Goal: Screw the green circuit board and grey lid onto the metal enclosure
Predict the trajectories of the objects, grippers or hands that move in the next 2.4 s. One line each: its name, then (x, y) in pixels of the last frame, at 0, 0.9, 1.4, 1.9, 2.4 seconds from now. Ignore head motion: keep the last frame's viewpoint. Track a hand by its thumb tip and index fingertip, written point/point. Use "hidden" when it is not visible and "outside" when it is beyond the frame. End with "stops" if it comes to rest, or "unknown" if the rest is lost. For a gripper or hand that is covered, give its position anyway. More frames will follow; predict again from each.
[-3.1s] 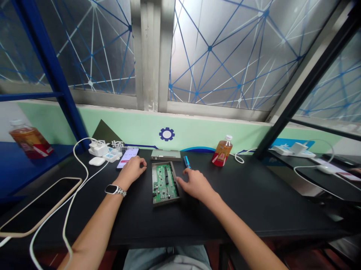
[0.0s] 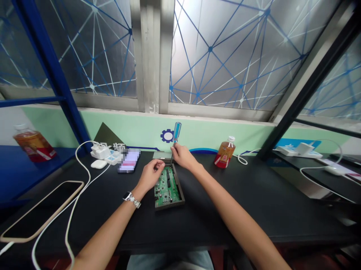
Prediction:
left hand: (165, 165)/(165, 165) (164, 164)/(165, 163) (174, 163)/(170, 161) stops

